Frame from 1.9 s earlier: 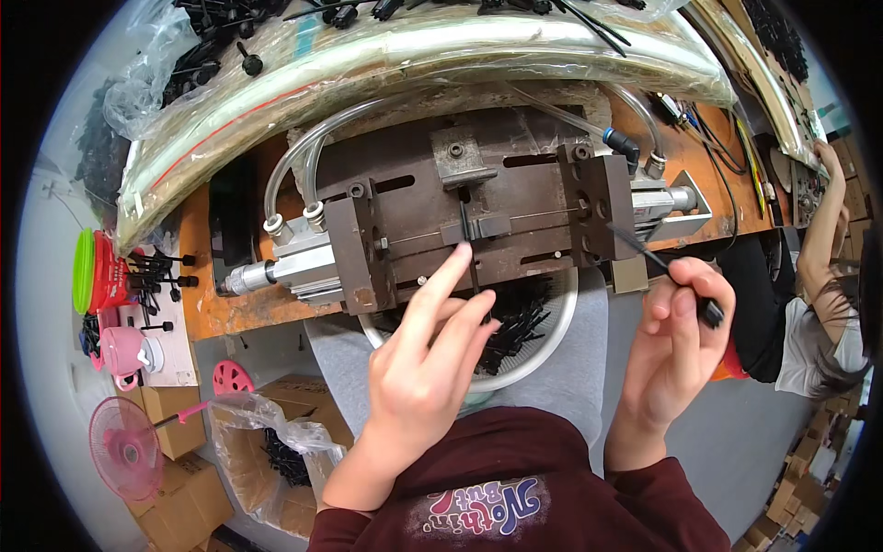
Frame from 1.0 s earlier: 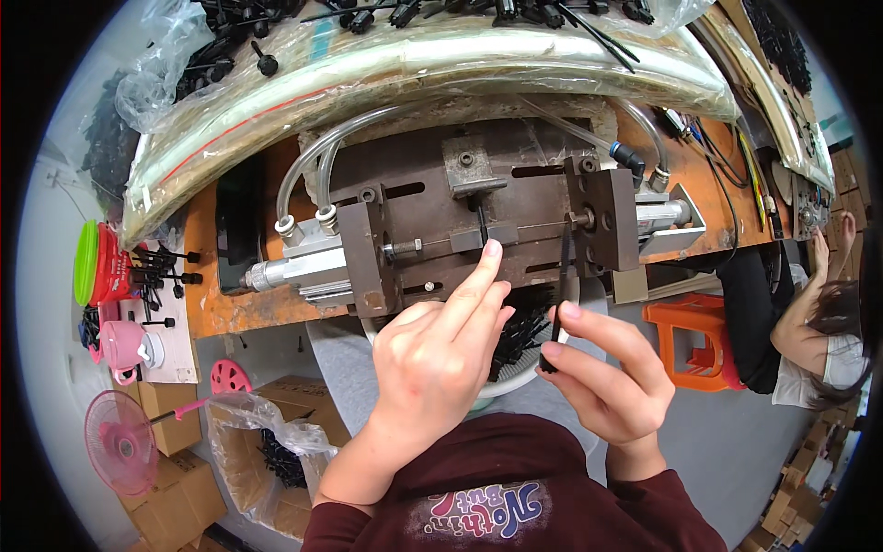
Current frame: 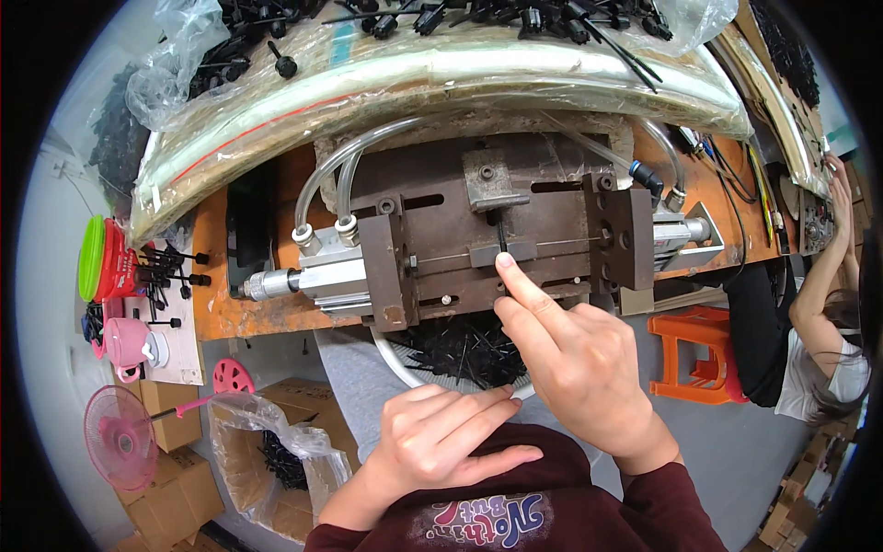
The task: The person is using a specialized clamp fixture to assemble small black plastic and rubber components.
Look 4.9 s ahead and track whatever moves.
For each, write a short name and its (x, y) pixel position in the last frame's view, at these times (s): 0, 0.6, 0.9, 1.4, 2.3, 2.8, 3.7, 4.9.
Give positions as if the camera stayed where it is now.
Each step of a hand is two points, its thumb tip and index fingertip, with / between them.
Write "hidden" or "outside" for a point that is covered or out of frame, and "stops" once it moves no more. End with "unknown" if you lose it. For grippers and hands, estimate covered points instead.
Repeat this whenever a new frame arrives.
black plastic stem with cap: (502, 248) (508, 276) hidden hidden hidden hidden hidden hidden
black plastic stem with cap: hidden hidden hidden (674, 31) (607, 335) (573, 305) (502, 254) (357, 437)
left hand: (524, 444)/(506, 403) (515, 456)/(504, 424) (507, 458)/(493, 430) (521, 459)/(510, 427) (511, 334)/(511, 309) (511, 332)/(509, 304) (491, 426)/(492, 407) (369, 452)/(387, 436)
right hand: (526, 334)/(514, 310) (622, 44)/(636, 27) (632, 39)/(624, 14) (668, 34)/(663, 16) (585, 314)/(589, 274) (558, 358)/(571, 334) (525, 335)/(520, 311) (313, 374)/(300, 354)

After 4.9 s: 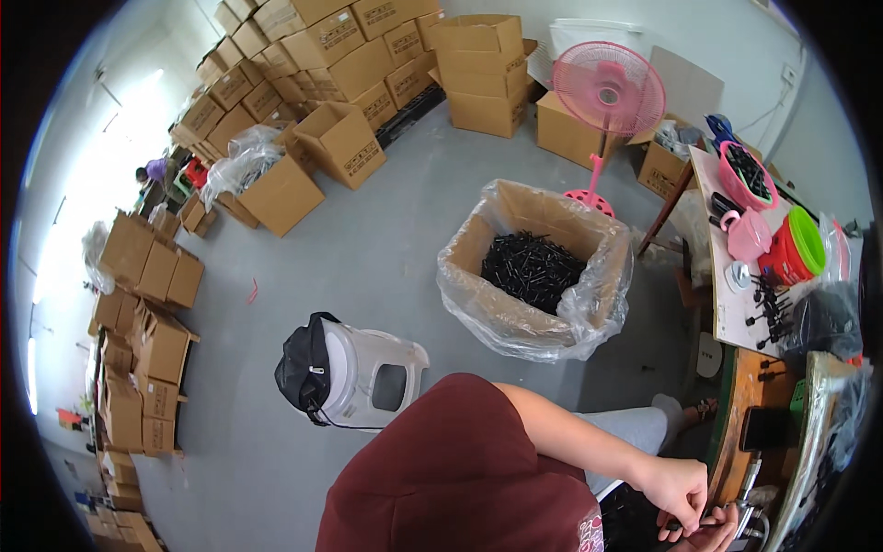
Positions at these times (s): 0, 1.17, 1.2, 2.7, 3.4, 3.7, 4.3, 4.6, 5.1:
black plastic stem with cap: (694, 523) outside outside (752, 355) (774, 348) (774, 348) hidden hidden hidden
left hand: (687, 529)/(683, 535) outside outside (755, 358)/(759, 352) (742, 391)/(766, 365) (671, 469)/(707, 464) (664, 488)/(689, 494) (735, 456)/(744, 447) (748, 477)/(761, 468)
right hand: (733, 526)/(733, 505) outside outside (748, 548)/(755, 542) unknown

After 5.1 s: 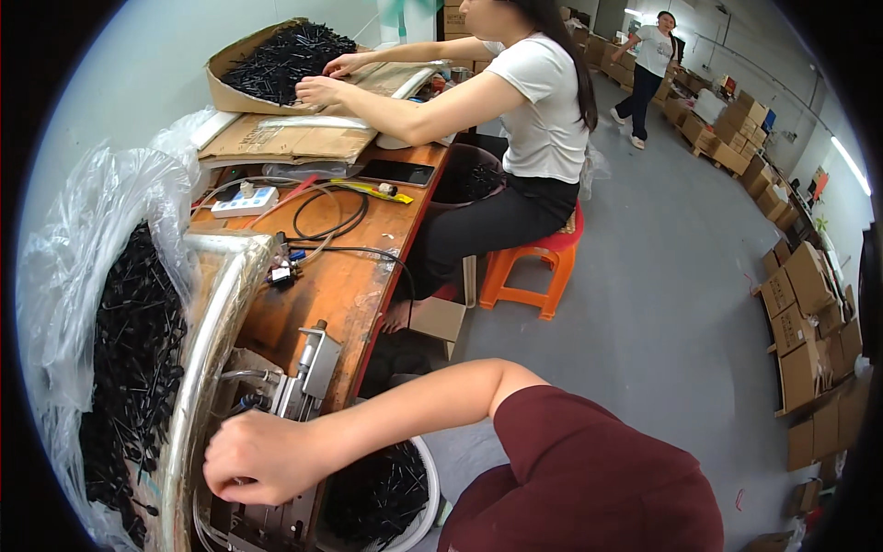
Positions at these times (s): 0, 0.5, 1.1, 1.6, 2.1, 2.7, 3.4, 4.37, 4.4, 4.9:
black plastic stem with cap: hidden hidden hidden hidden hidden hidden (314, 501) (287, 475) (287, 475) (313, 486)
black plastic stem with cap: hidden hidden hidden hidden hidden hidden (325, 446) (337, 460) (340, 463) (316, 467)
left hand: outside outside outside outside outside outside (347, 533)/(317, 526) (327, 508)/(306, 500) (327, 508)/(306, 500) (359, 531)/(340, 521)
right hand: (236, 497)/(236, 489) (168, 374)/(153, 369) (168, 401)/(151, 382) (156, 397)/(151, 392) (144, 384)/(133, 374) (85, 319)/(91, 315) (288, 498)/(271, 479) (348, 503)/(320, 502) (353, 504)/(323, 504) (332, 497)/(311, 494)

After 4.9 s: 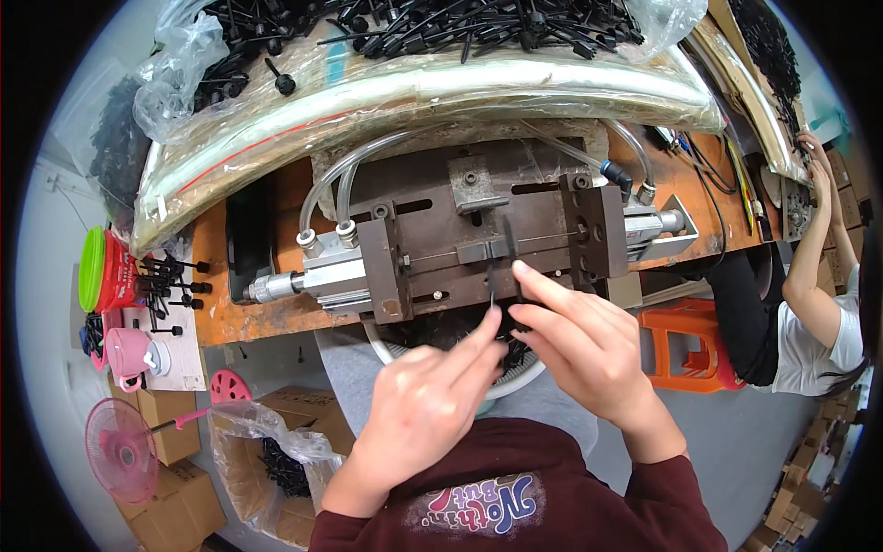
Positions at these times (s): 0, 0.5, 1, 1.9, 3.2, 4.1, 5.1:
black plastic stem with cap: (491, 283) (497, 343) (501, 391) stops
black plastic stem with cap: (515, 273) (488, 246) (498, 302) hidden hidden hidden hidden
bunch of black plastic stems: hidden hidden hidden outside (608, 300) (563, 349) (611, 342)
left hand: (486, 376)/(493, 352) (502, 410)/(500, 377) (497, 422)/(501, 388) (489, 422)/(492, 394) (495, 335)/(496, 308) (520, 387)/(539, 362) (486, 321)/(481, 302)
right hand: (533, 332)/(530, 309) (508, 324)/(502, 305) (455, 22)/outside outside (583, 317)/(561, 301) (532, 381)/(531, 378) (577, 348)/(570, 327)

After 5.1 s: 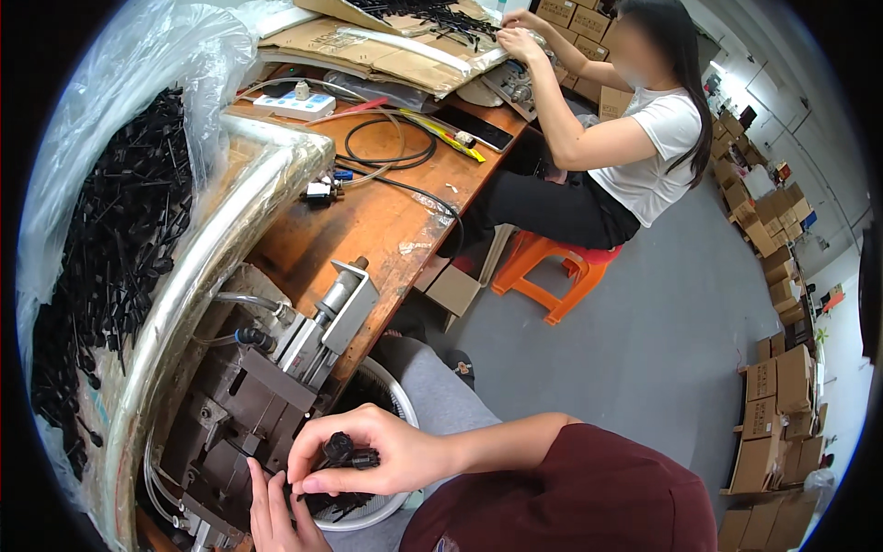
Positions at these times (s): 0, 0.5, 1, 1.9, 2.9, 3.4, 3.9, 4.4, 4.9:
bunch of black plastic stems: (345, 454) (374, 462) (336, 461) (337, 449) (336, 459) (330, 460) (299, 449) (258, 432) hidden
black plastic stem with cap: hidden hidden hidden hidden (268, 456) (254, 438) (267, 450) hidden hidden
left hand: (296, 485)/(280, 478) (301, 480)/(282, 468) (309, 482)/(286, 473) (308, 475)/(284, 468) (322, 496)/(295, 482) (307, 478)/(285, 468) (321, 494)/(299, 482) (393, 512)/(370, 494) (384, 524)/(351, 518)
right hand: (312, 488)/(300, 477) (327, 472)/(314, 457) (328, 454)/(307, 461) (330, 452)/(303, 443) (326, 471)/(301, 456) (346, 496)/(327, 475) (335, 480)/(313, 473) (307, 465)/(295, 457) (301, 430)/(279, 423)

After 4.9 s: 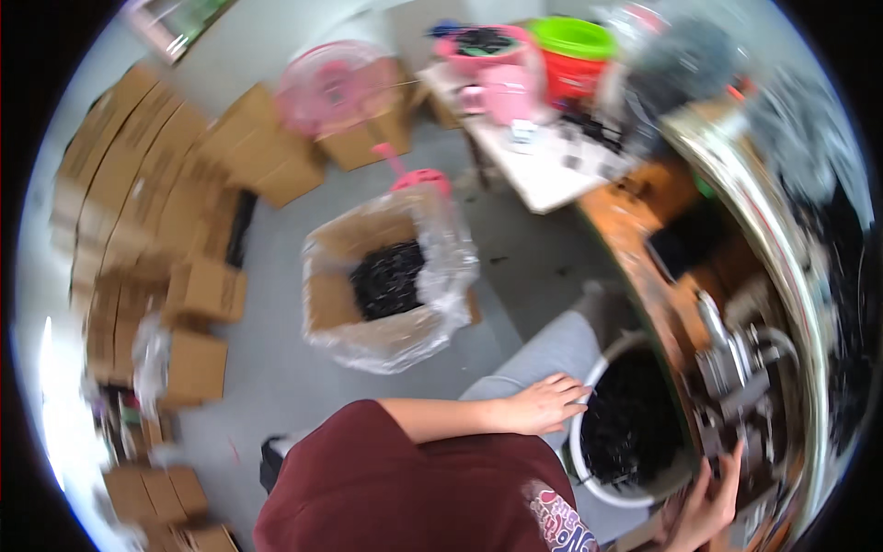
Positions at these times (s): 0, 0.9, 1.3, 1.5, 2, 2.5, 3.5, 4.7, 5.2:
left hand: (560, 431)/(584, 408) (571, 428)/(593, 377) (575, 422)/(598, 376) (575, 421)/(597, 379) (575, 420)/(595, 381) (571, 422)/(590, 384) (565, 414)/(594, 384) (564, 408)/(590, 378) (591, 474)/(626, 474)
right hand: (711, 467)/(726, 456) (617, 439)/(612, 432) (609, 433)/(606, 425) (609, 434)/(607, 425) (609, 441)/(610, 430) (608, 461)/(612, 449) (600, 483)/(610, 475) (834, 381)/(849, 357) unknown

